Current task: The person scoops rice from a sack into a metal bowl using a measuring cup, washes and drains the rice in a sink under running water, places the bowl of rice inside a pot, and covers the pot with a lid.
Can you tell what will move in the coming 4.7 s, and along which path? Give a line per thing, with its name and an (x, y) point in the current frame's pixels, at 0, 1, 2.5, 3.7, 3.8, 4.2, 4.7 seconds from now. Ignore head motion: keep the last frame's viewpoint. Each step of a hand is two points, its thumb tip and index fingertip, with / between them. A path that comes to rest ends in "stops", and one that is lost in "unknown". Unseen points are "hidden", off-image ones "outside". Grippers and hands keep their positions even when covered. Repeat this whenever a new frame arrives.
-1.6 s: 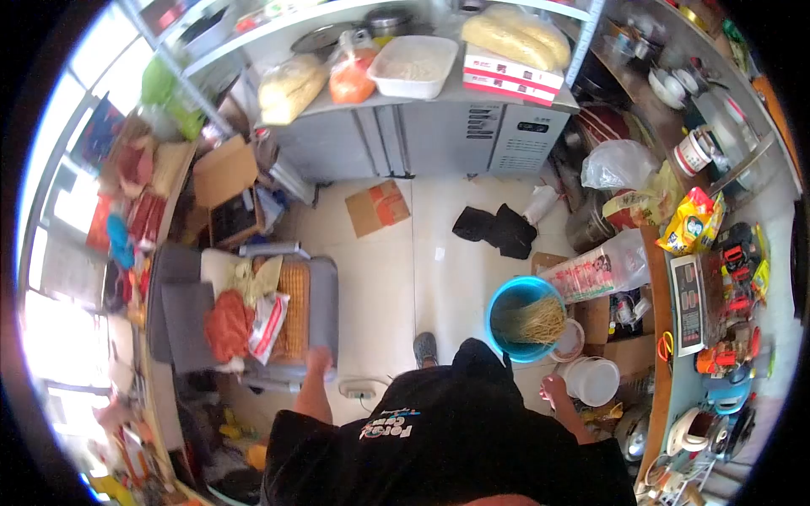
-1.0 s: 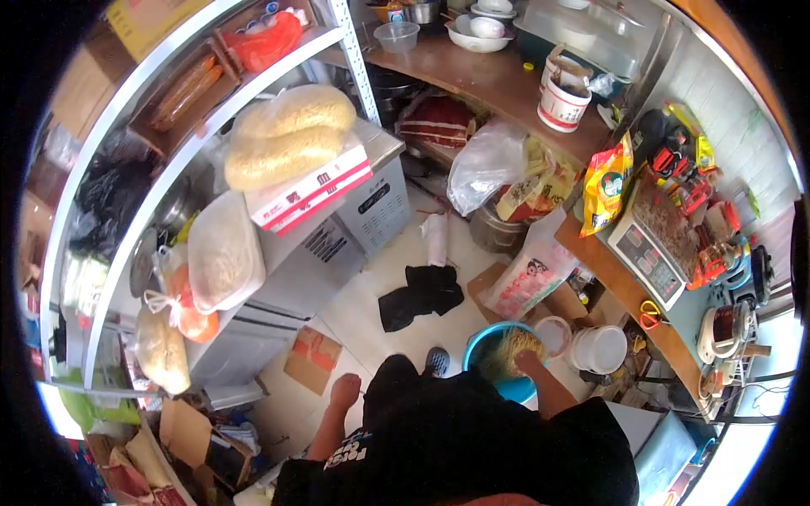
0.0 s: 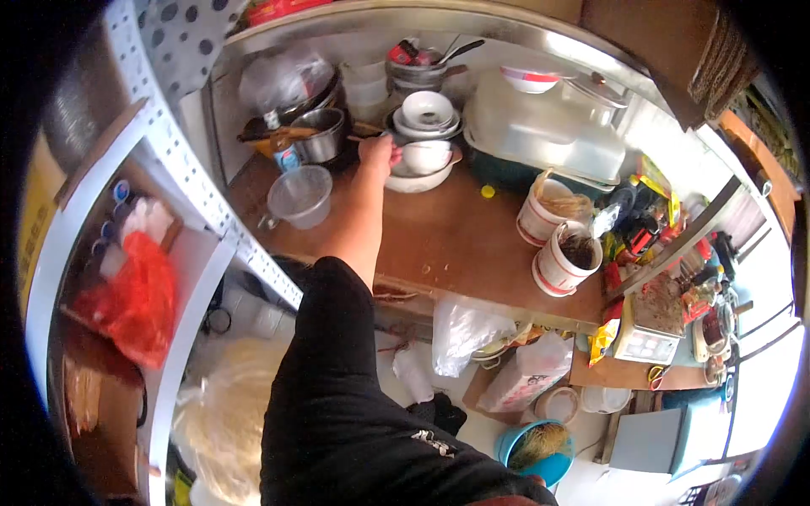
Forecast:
stainless steel bowl: (425, 128) (412, 140) (453, 267) (574, 396) (599, 433) outside outside
stack of white bowls with a spoon: (427, 111) (411, 117) (451, 242) (414, 223) (414, 223) hidden hidden
left hand: (392, 135)/(392, 139) (367, 131)/(369, 138) (409, 244)/(408, 248) (361, 210)/(354, 220) (377, 213)/(368, 209) outside outside
right hand: (523, 472)/(524, 474) (522, 417)/(523, 420) (487, 270)/(485, 276) (568, 416)/(566, 410) (581, 447)/(581, 438) outside outside

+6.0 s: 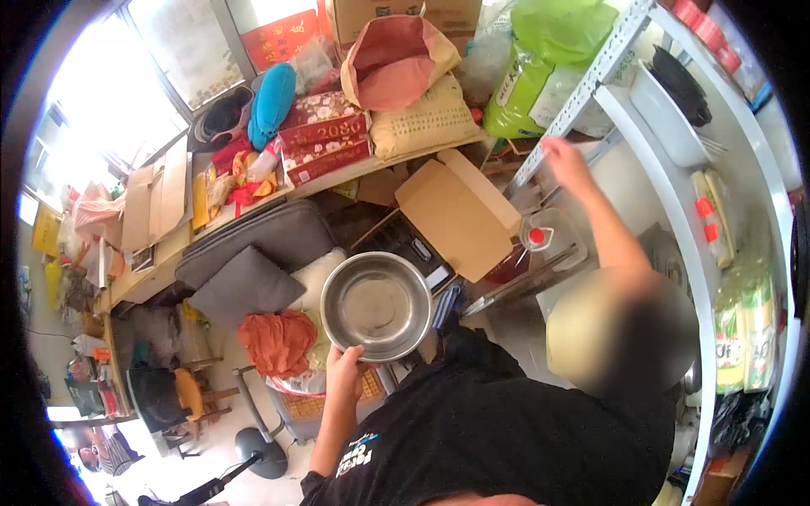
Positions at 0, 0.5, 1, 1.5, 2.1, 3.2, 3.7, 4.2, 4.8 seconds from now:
stainless steel bowl: (376, 306) (374, 239) (399, 189) (392, 180) (394, 182) (468, 119) (503, 87) (488, 110) (484, 113)
translucent plastic measuring cup: hidden hidden hidden hidden hidden (553, 39) (553, 27) (491, 106) (502, 71)
green plastic rice sack: (547, 61) (545, 60) (554, 69) (547, 82) (552, 77) (550, 50) (549, 27) stops
left hand: (360, 348)/(357, 332) (372, 277)/(365, 266) (393, 219)/(387, 211) (388, 210)/(383, 201) (390, 211)/(385, 203) (442, 143)/(443, 137) (485, 101)/(487, 105) (478, 125)/(482, 124) (469, 128)/(470, 125)
right hand: (548, 148)/(544, 140) (557, 25)/(557, 24) (558, 68)/(562, 68) (540, 78)/(543, 76) (553, 72)/(554, 71) (556, 40)/(560, 42) (555, 31)/(561, 34) (504, 100)/(500, 110) (512, 74)/(509, 82)

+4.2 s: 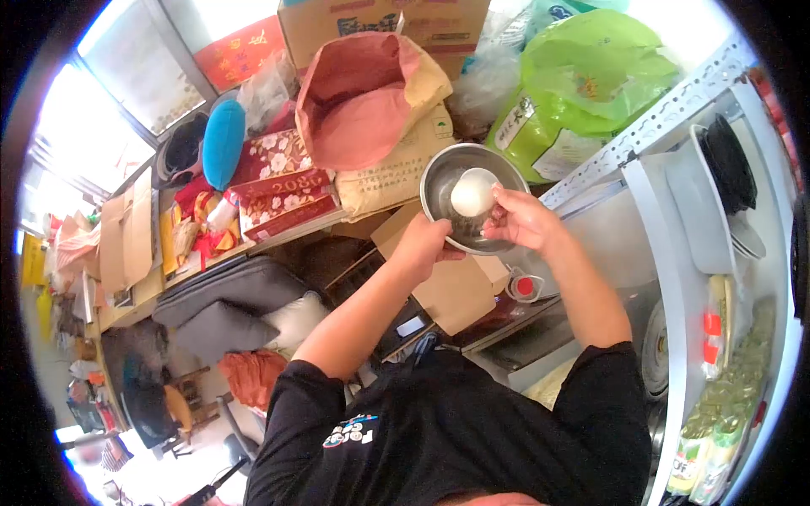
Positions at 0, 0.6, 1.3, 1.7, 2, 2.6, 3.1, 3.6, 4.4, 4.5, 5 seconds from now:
stainless steel bowl: (471, 199) (465, 200) (435, 195) (427, 193) (442, 191) (465, 182) (453, 203) (468, 187) (438, 184) (443, 184) (462, 186)
translucent plastic measuring cup: (475, 192) (496, 149) (550, 104) (567, 90) (576, 83) (574, 67) (457, 191) (542, 90) (574, 67) (577, 65) (589, 57)
green plastic rice sack: (578, 95) (578, 95) (566, 105) (558, 110) (566, 97) (568, 92) (568, 92) (568, 92) (563, 110) (565, 104) (574, 93)
left hand: (453, 226)/(460, 215) (441, 226)/(445, 213) (413, 230)/(413, 214) (407, 227)/(406, 211) (416, 225)/(418, 209) (440, 207)/(446, 201) (435, 228)/(438, 215) (442, 215)/(447, 203) (416, 217)/(416, 202) (419, 218)/(419, 203) (435, 216)/(440, 204)
right hand: (495, 185)/(488, 198) (510, 158)/(505, 166) (567, 88)/(576, 95) (559, 102)/(568, 106) (575, 80)/(584, 86) (577, 71)/(590, 79) (483, 182)/(475, 199) (565, 83)/(564, 95) (560, 107)/(569, 106) (562, 104)/(571, 104) (589, 58)/(598, 64)

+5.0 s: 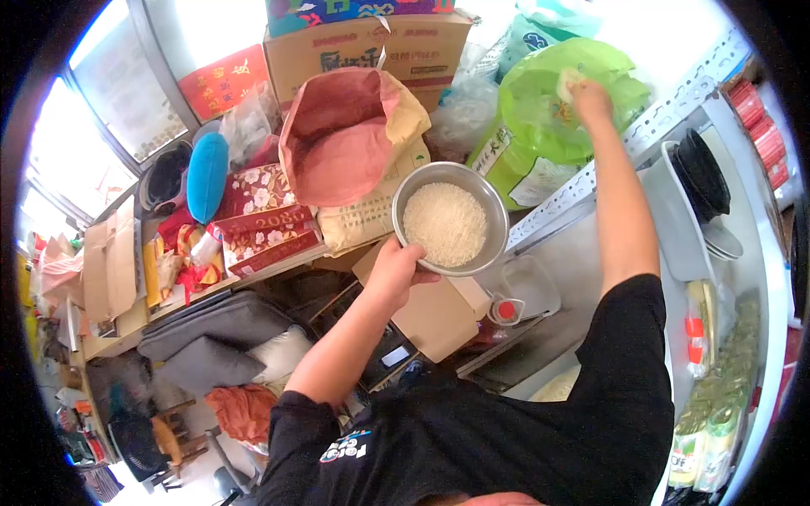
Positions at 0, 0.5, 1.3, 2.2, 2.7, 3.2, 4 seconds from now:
stainless steel bowl: (449, 219) (442, 236) (462, 227) (345, 458) outside outside hidden
translucent plastic measuring cup: (570, 85) (452, 225) (572, 90) hidden hidden hidden hidden
left hand: (424, 249)/(428, 236) (425, 265)/(429, 250) (434, 260)/(437, 245) (360, 484)/(344, 467) outside outside unknown
right hand: (569, 86)/(578, 91) (479, 208)/(471, 217) (580, 88)/(580, 100) (360, 455)/(347, 459) outside outside unknown

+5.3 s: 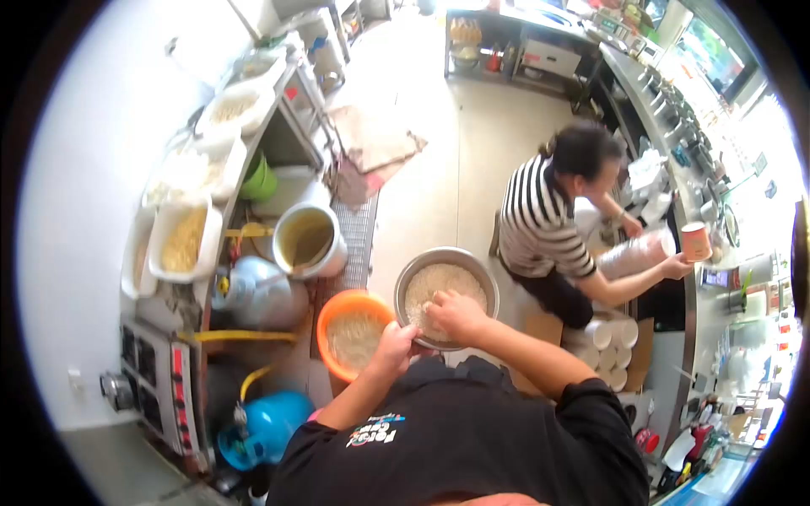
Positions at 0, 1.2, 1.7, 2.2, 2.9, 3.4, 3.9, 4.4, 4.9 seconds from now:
stainless steel bowl: (445, 297) outside outside outside outside outside outside stops
left hand: (415, 334)/(420, 324) (394, 1)/(396, 2) outside outside outside outside outside stops
right hand: (440, 322)/(434, 315) outside outside outside outside outside outside stops

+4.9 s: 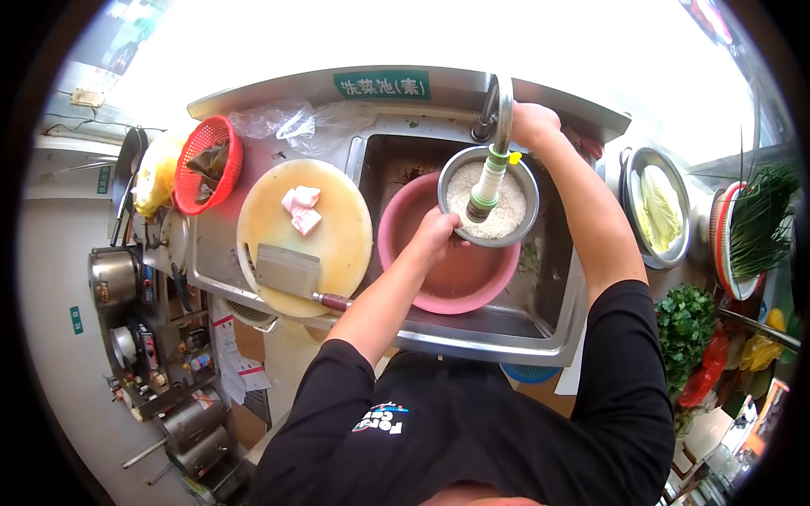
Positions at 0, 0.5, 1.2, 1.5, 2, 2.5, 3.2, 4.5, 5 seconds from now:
stainless steel bowl: (489, 196) (455, 225) (450, 242) (451, 237) (458, 242) (453, 235) (467, 241) (440, 232) (466, 243)
gooseneck faucet with green and white nozzle: (499, 126) (493, 130) (493, 130) (493, 130) (493, 130) (493, 130) (493, 130) (486, 127) (479, 123)
left hand: (461, 221)/(467, 209) (431, 250)/(436, 238) (422, 267)/(429, 251) (423, 263)/(430, 248) (428, 265)/(436, 251) (427, 259)/(435, 245) (438, 263)/(446, 249) (412, 259)/(417, 245) (430, 265)/(436, 253)
right hand: (519, 124)/(509, 107) (488, 193)/(483, 180) (437, 241)/(443, 220) (454, 248)/(445, 235) (448, 254)/(443, 240) (455, 251)/(457, 233) (451, 253)/(452, 251) (482, 104)/(481, 102) (479, 252)/(480, 244)

